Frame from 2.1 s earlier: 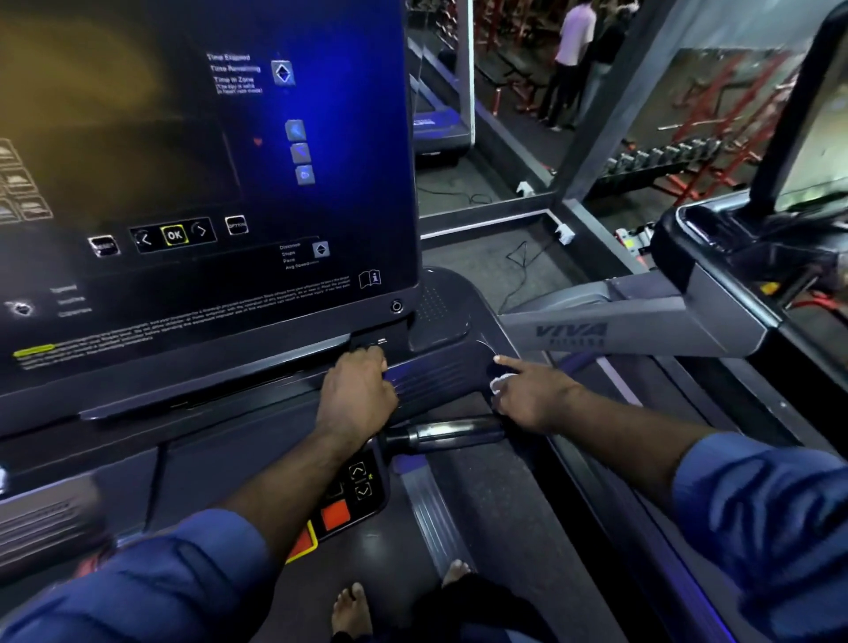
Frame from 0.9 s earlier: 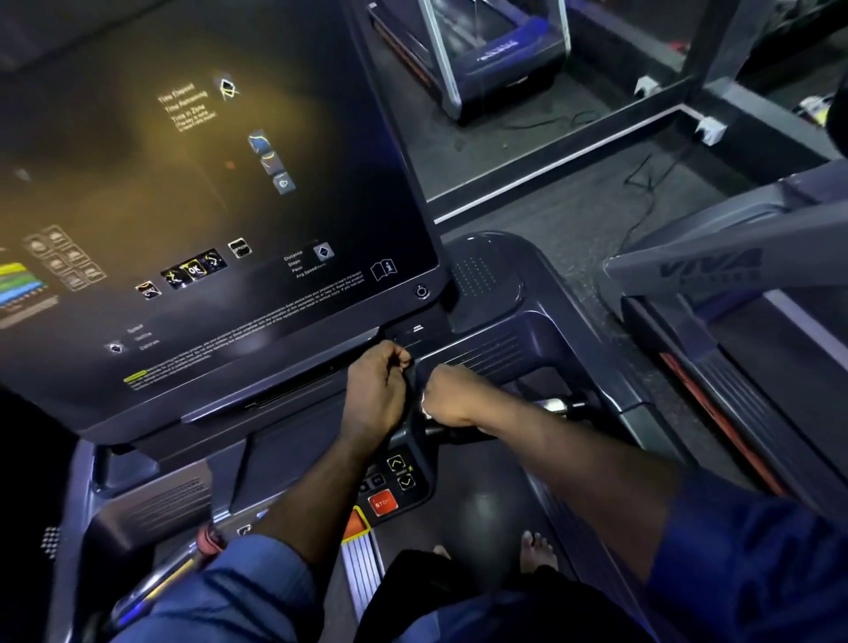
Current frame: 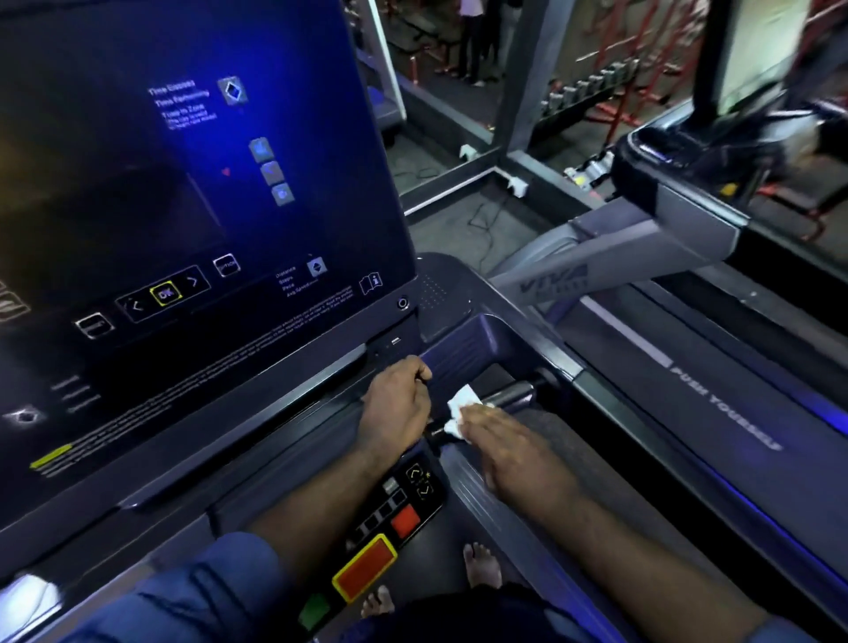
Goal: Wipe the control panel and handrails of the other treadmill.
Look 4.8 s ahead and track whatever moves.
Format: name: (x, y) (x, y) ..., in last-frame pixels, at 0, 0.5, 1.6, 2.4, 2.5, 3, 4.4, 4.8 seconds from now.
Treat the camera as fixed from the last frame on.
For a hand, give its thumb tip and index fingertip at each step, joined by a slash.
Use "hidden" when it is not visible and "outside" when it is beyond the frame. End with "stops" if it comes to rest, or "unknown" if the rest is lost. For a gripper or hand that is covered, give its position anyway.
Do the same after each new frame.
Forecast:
white cleaning wipe: (461, 407) (469, 403) (481, 407) (488, 426) (505, 390) (532, 380) (523, 379) (523, 388)
left hand: (412, 385)/(429, 379) (466, 419)/(449, 400) (461, 423)/(458, 397) (460, 420)/(456, 395) (457, 419)/(455, 394) (477, 439)/(457, 396) (487, 459)/(454, 359) (480, 467)/(455, 358)
right hand: (487, 437)/(466, 419) (482, 433)/(466, 405) (466, 448)/(484, 405) (552, 397)/(481, 394) (579, 389)/(497, 378) (570, 371)/(526, 367) (493, 403)/(495, 384) (524, 399)/(512, 377)

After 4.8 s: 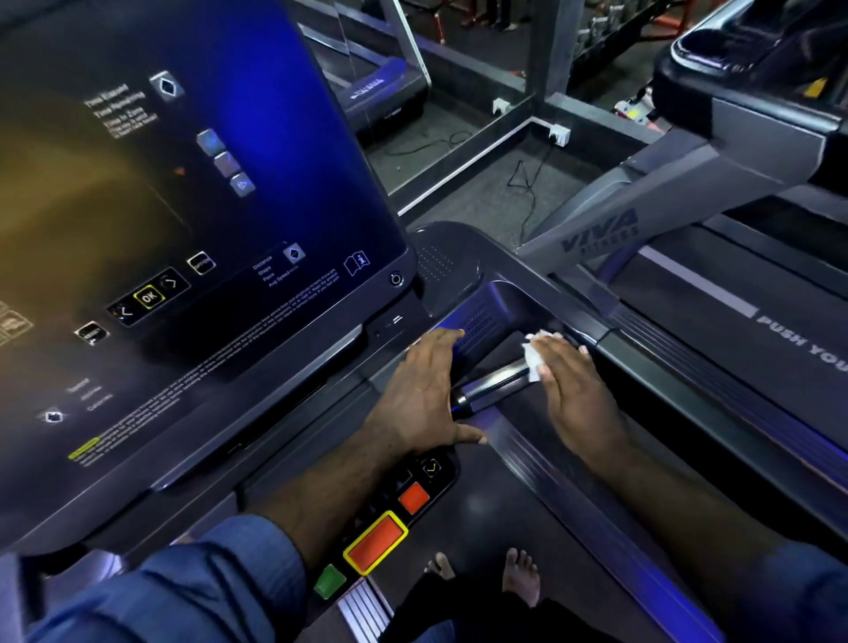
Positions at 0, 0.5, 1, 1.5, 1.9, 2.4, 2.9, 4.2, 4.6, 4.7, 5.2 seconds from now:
white cleaning wipe: (537, 357) (528, 355) (451, 371) (382, 394) (375, 400) (377, 383) (267, 484) (368, 426) (398, 392) (413, 404) (677, 342)
left hand: (489, 442)/(457, 331) (500, 440)/(454, 329) (401, 378)/(381, 389) (328, 428)/(330, 434) (319, 430)/(328, 430) (294, 436)/(310, 429) (150, 587)/(150, 562) (291, 469)/(300, 449) (386, 392)/(395, 379) (408, 376)/(417, 372) (560, 363)/(548, 348)
right hand: (536, 369)/(525, 346) (529, 360)/(519, 349) (453, 339)/(445, 345) (397, 411)/(373, 411) (369, 494)/(364, 410) (345, 452)/(370, 377) (223, 603)/(258, 496) (341, 512)/(361, 423) (402, 436)/(386, 417) (415, 433)/(398, 428) (706, 333)/(684, 324)

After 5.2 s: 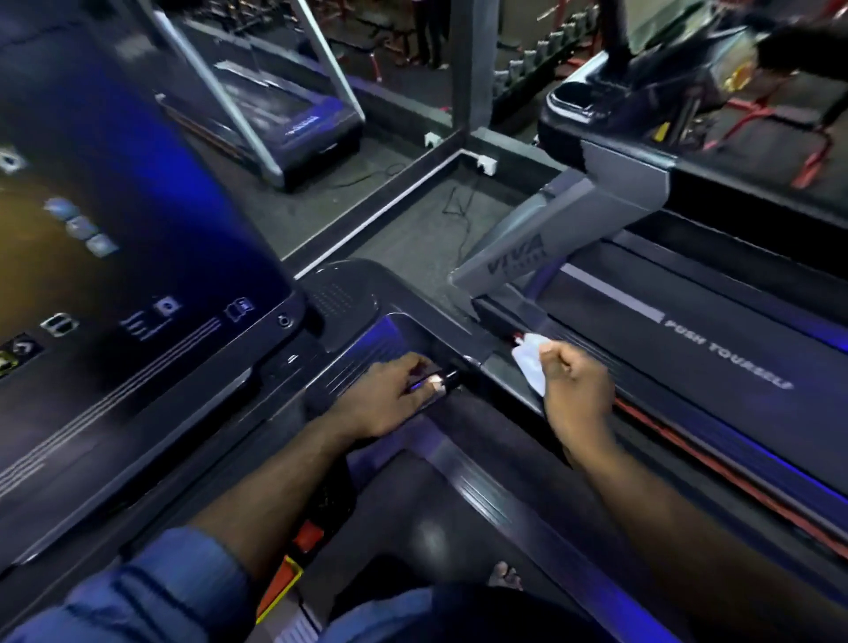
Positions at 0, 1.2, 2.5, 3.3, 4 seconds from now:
white cleaning wipe: (531, 361) (516, 356) (623, 444) (755, 544) outside
left hand: (439, 387)/(433, 374) (504, 324)/(500, 332) (532, 366)/(501, 350) (656, 493)/(633, 454) (797, 543)/(739, 513)
right hand: (551, 351)/(537, 344) (451, 413)/(498, 362) (511, 437)/(606, 422) (640, 556)/(731, 528) outside

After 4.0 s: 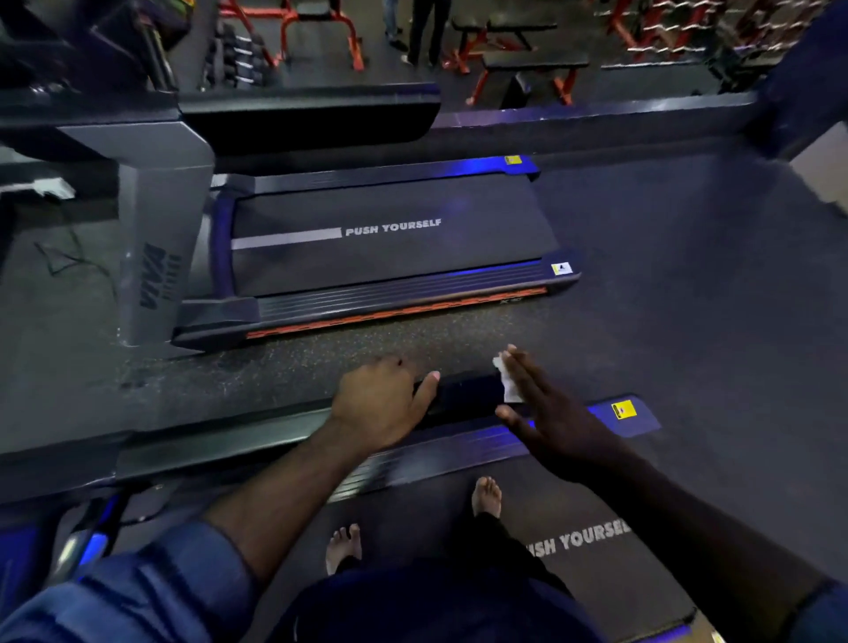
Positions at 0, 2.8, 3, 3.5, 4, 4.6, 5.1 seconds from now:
white cleaning wipe: (509, 378) hidden hidden hidden (199, 423) (215, 463) (126, 485)
left hand: (435, 374)/(409, 377) (197, 416)/(199, 427) (157, 424)/(167, 430) (141, 432)/(144, 443) (114, 428)/(131, 409) (126, 507)/(173, 461) (152, 571)/(190, 499)

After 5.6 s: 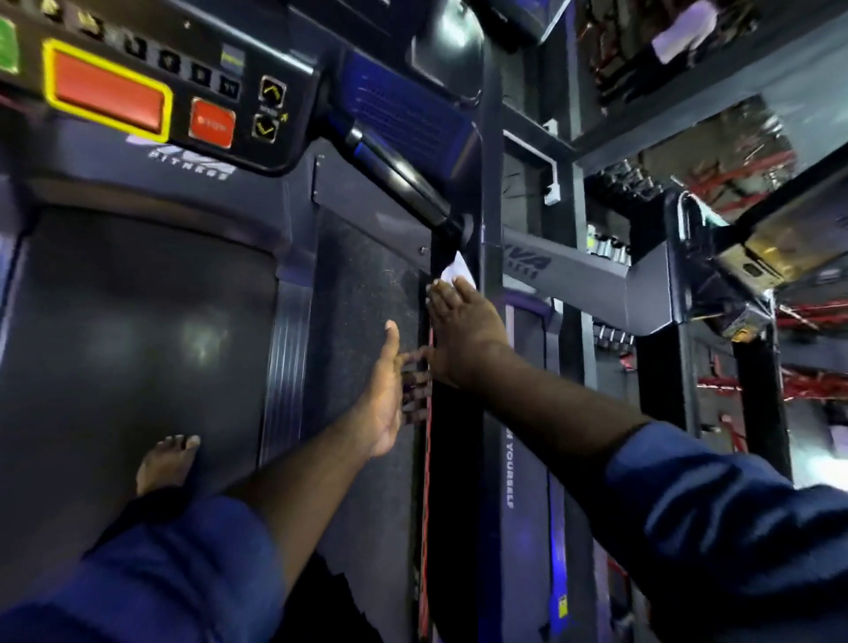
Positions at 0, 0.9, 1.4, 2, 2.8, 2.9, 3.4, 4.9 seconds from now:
white cleaning wipe: (457, 272) (450, 366) (445, 456) (461, 566) outside outside outside hidden
left hand: (390, 325)/(430, 359) (400, 424)/(445, 464) (380, 492)/(427, 504) (393, 580)/(414, 563) (499, 632)/(481, 573) (516, 637)/(500, 569) (508, 598)/(503, 551) (462, 277)/(472, 218)
right hand: (416, 362)/(427, 307) (413, 458)/(419, 388) (428, 558)/(425, 492) outside/(433, 592) outside outside outside/(491, 595) (548, 253)/(486, 281)

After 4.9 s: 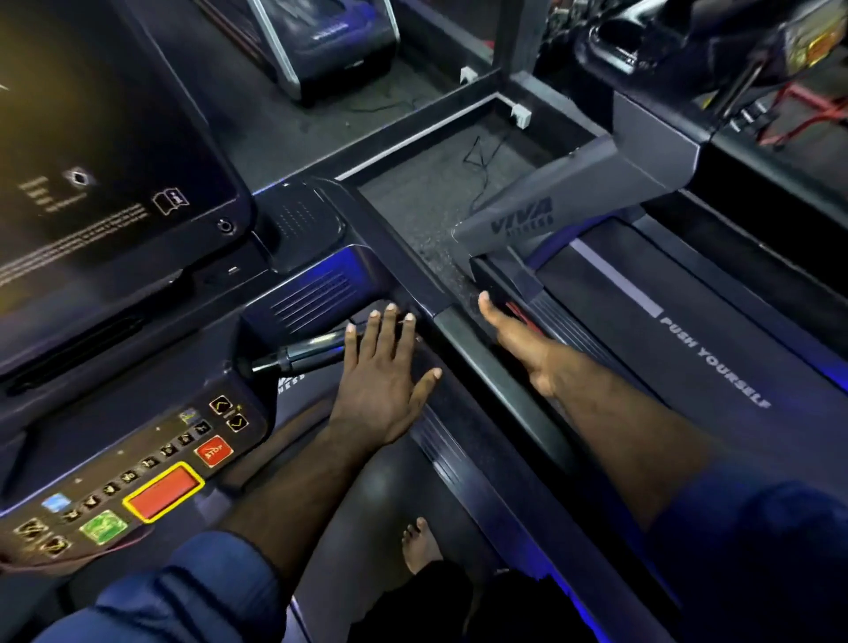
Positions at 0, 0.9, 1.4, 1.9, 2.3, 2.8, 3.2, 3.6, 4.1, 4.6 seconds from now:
white cleaning wipe: hidden (285, 450) outside outside outside outside outside outside outside outside
left hand: (433, 369)/(405, 317) (181, 549)/(133, 486) outside outside outside outside outside outside outside outside
right hand: (470, 294)/(466, 334) (287, 421)/(279, 432) outside outside outside outside outside outside outside outside

